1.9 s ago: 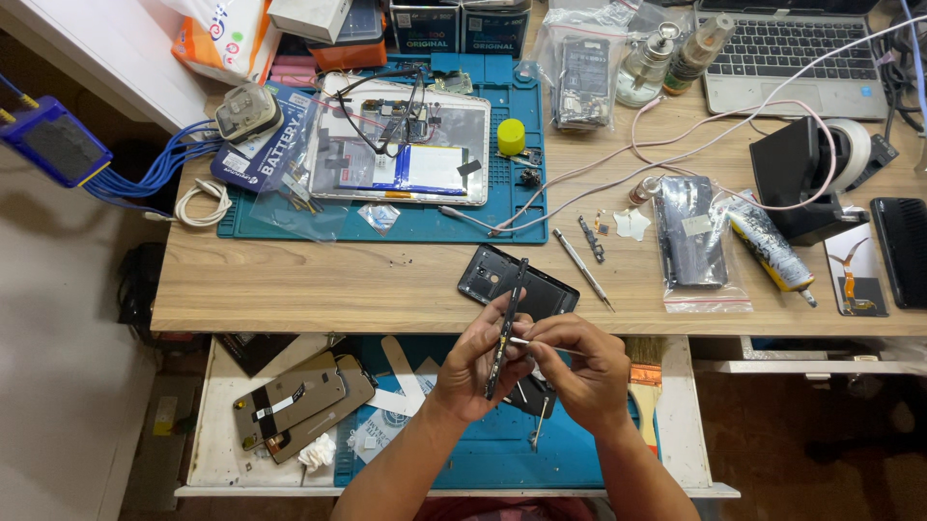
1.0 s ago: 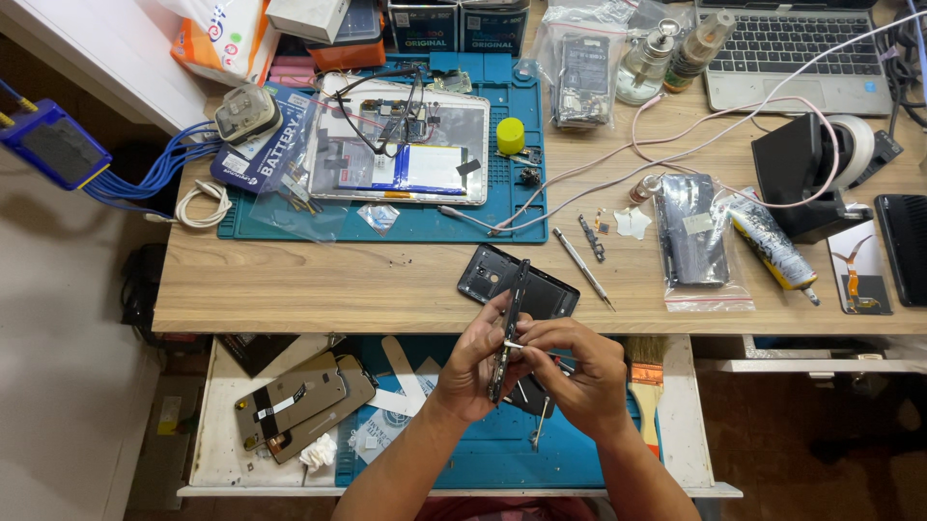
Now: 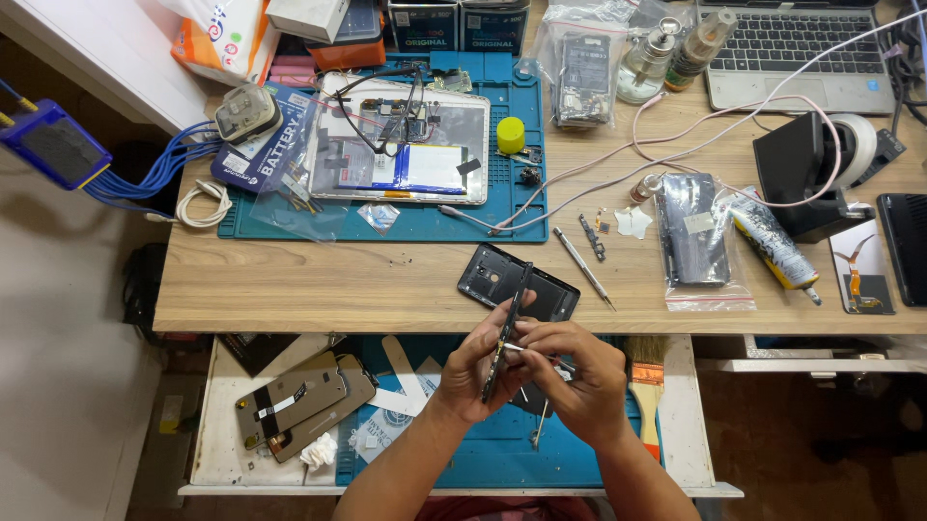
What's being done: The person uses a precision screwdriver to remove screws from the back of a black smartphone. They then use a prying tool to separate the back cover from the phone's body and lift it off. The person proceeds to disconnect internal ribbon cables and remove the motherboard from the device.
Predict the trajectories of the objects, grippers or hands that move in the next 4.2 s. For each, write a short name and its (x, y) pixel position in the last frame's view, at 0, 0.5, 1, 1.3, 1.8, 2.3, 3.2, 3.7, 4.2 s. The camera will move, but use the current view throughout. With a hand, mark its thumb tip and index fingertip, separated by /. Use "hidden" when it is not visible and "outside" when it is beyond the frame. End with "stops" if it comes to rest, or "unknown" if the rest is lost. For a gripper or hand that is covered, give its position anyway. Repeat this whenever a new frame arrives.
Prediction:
left hand: (498, 332)/(531, 296) (502, 334)/(528, 293) (500, 334)/(525, 294) (499, 333)/(523, 293) (502, 332)/(515, 290) (501, 330)/(512, 288) (498, 327)/(496, 284) stops

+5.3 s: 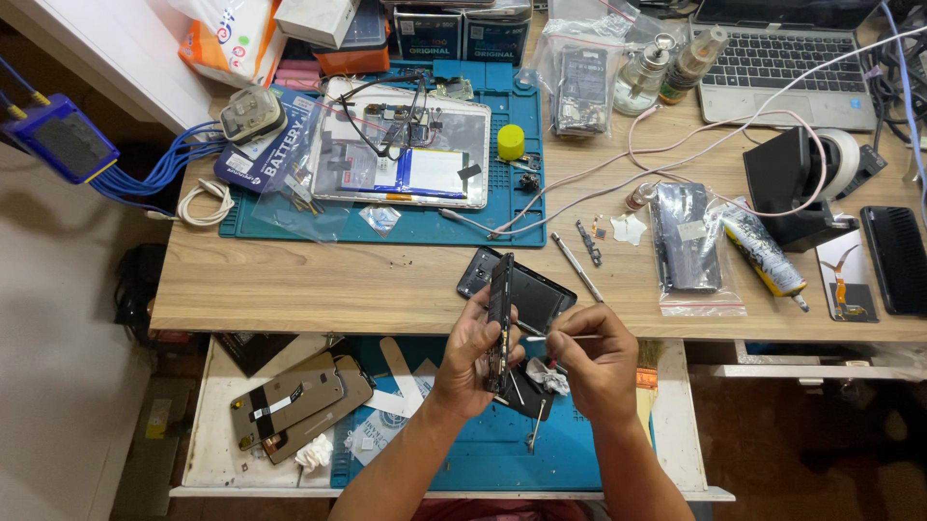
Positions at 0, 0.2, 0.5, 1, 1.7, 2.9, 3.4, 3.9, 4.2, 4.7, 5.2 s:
white cotton swab: (563, 337) (578, 334) (567, 339) (555, 354) (538, 362) stops
right hand: (552, 333)/(565, 334) (565, 333)/(578, 329) (559, 341)/(546, 330) (534, 351)/(532, 346) (521, 355)/(518, 347) stops

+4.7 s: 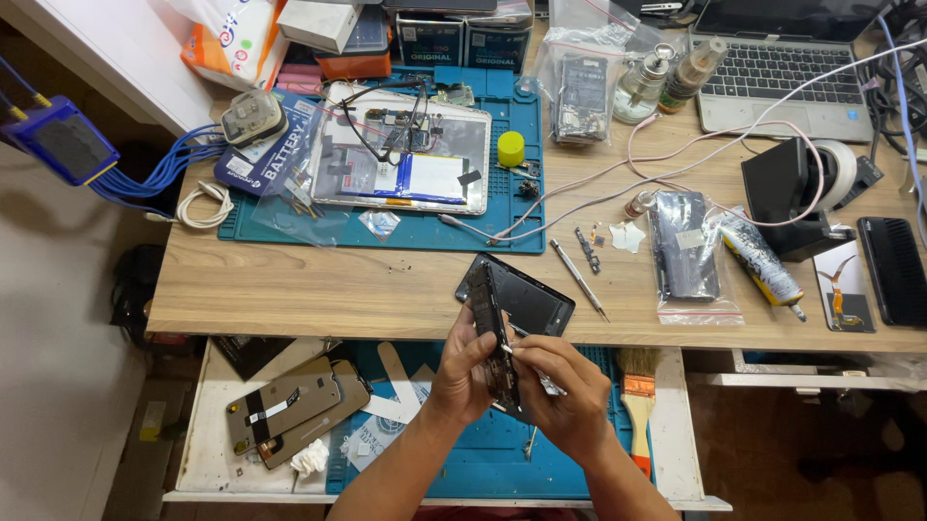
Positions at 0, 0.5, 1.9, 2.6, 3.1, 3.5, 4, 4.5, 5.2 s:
left hand: (495, 336)/(494, 297) (494, 335)/(495, 299) (497, 338)/(492, 289) (495, 334)/(497, 300) (496, 335)/(499, 302) (495, 334)/(498, 301) (497, 335)/(499, 299) (498, 335)/(500, 300) (490, 346)/(518, 309)

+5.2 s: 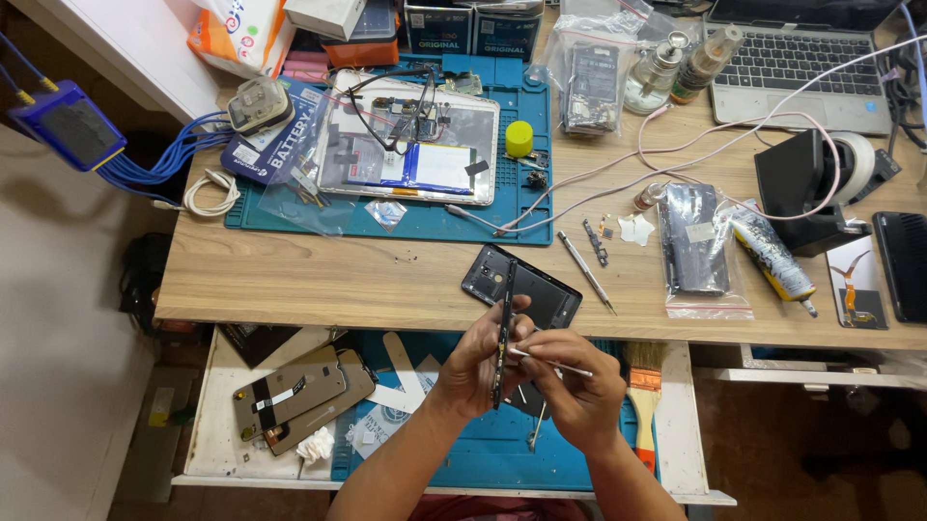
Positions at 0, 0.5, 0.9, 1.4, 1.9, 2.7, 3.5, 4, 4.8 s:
black smartphone body without back cover: (504, 333) (503, 352) (505, 352) (504, 353) (505, 353) (479, 317) (431, 303) (473, 325) (521, 345)
white cotton swab: (552, 363) (545, 364) (541, 363) (539, 364) (541, 363) (578, 330) (534, 422) stops
left hand: (496, 337)/(525, 301) (497, 337)/(549, 312) (499, 336)/(551, 311) (502, 338)/(549, 311) (502, 339)/(548, 310) (470, 321)/(502, 279) (422, 312)/(442, 267) (469, 327)/(451, 296) (508, 360)/(500, 311)
right hand: (526, 361)/(530, 353) (523, 361)/(527, 356) (520, 359)/(524, 354) (518, 360)/(521, 358) (519, 358)/(522, 355) (562, 331)/(564, 327) (537, 408)/(532, 403) (495, 410)/(518, 332) (558, 337)/(553, 330)

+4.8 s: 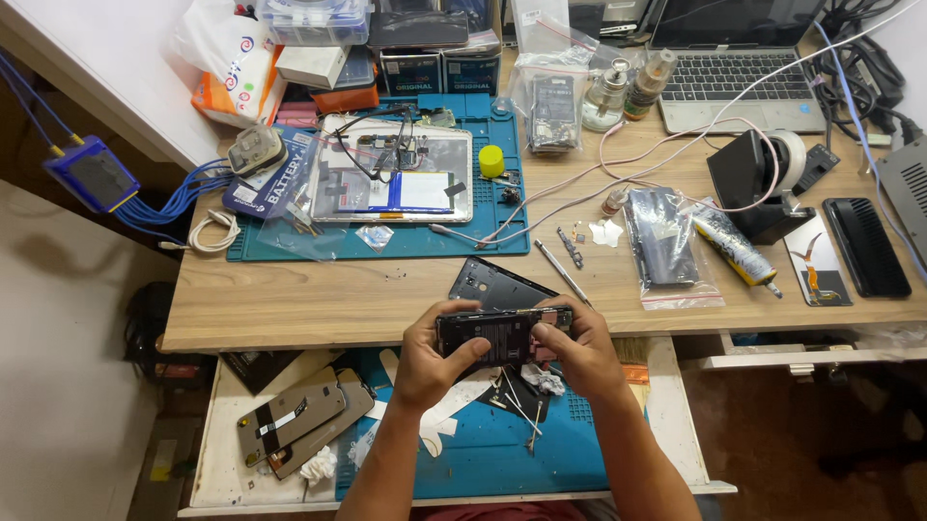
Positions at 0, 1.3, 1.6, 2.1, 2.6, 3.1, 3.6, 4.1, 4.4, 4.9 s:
black smartphone body without back cover: (503, 336) (529, 305) (488, 327) (489, 332) (489, 332) (489, 332) (490, 332) (490, 335) (493, 337) (508, 353)
left hand: (490, 347)/(479, 305) (508, 342)/(488, 290) (491, 326)/(487, 298) (490, 322)/(487, 289) (490, 325)/(488, 288) (489, 324)/(490, 288) (489, 323)/(489, 288) (489, 325)/(484, 287) (494, 326)/(481, 287) (497, 333)/(507, 301)
right hand: (537, 327)/(532, 322) (543, 343)/(532, 291) (518, 357)/(501, 328) (522, 350)/(517, 316) (517, 357)/(509, 326) (516, 357)/(511, 328) (515, 361)/(510, 330) (509, 362)/(508, 335) (503, 362)/(513, 336) (528, 354)/(524, 341)

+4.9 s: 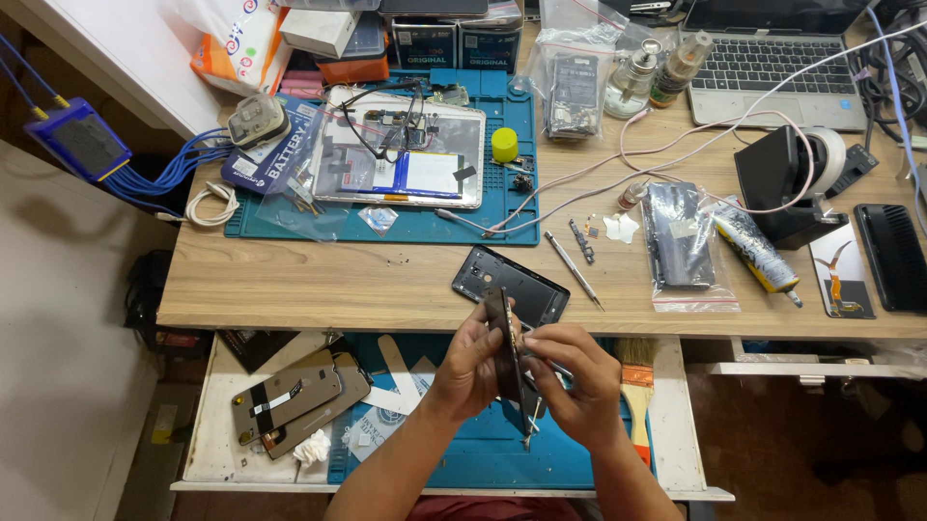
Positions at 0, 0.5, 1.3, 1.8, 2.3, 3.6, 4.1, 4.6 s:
black smartphone body without back cover: (510, 355) (507, 356) (499, 344) (501, 344) (507, 362) (521, 352) (527, 356) (524, 368)
left hand: (500, 332)/(512, 298) (500, 331)/(513, 303) (500, 335)/(505, 288) (494, 324)/(505, 296) (502, 332)/(529, 304) (508, 366)/(510, 358) (512, 373)/(515, 365) (511, 370)/(514, 368)
right hand: (532, 358)/(528, 346) (525, 359)/(513, 348) (490, 394)/(517, 354) (508, 416)/(513, 342) (540, 359)/(542, 319) (539, 364)/(536, 354) (552, 362)/(541, 357) (545, 378)/(530, 369)

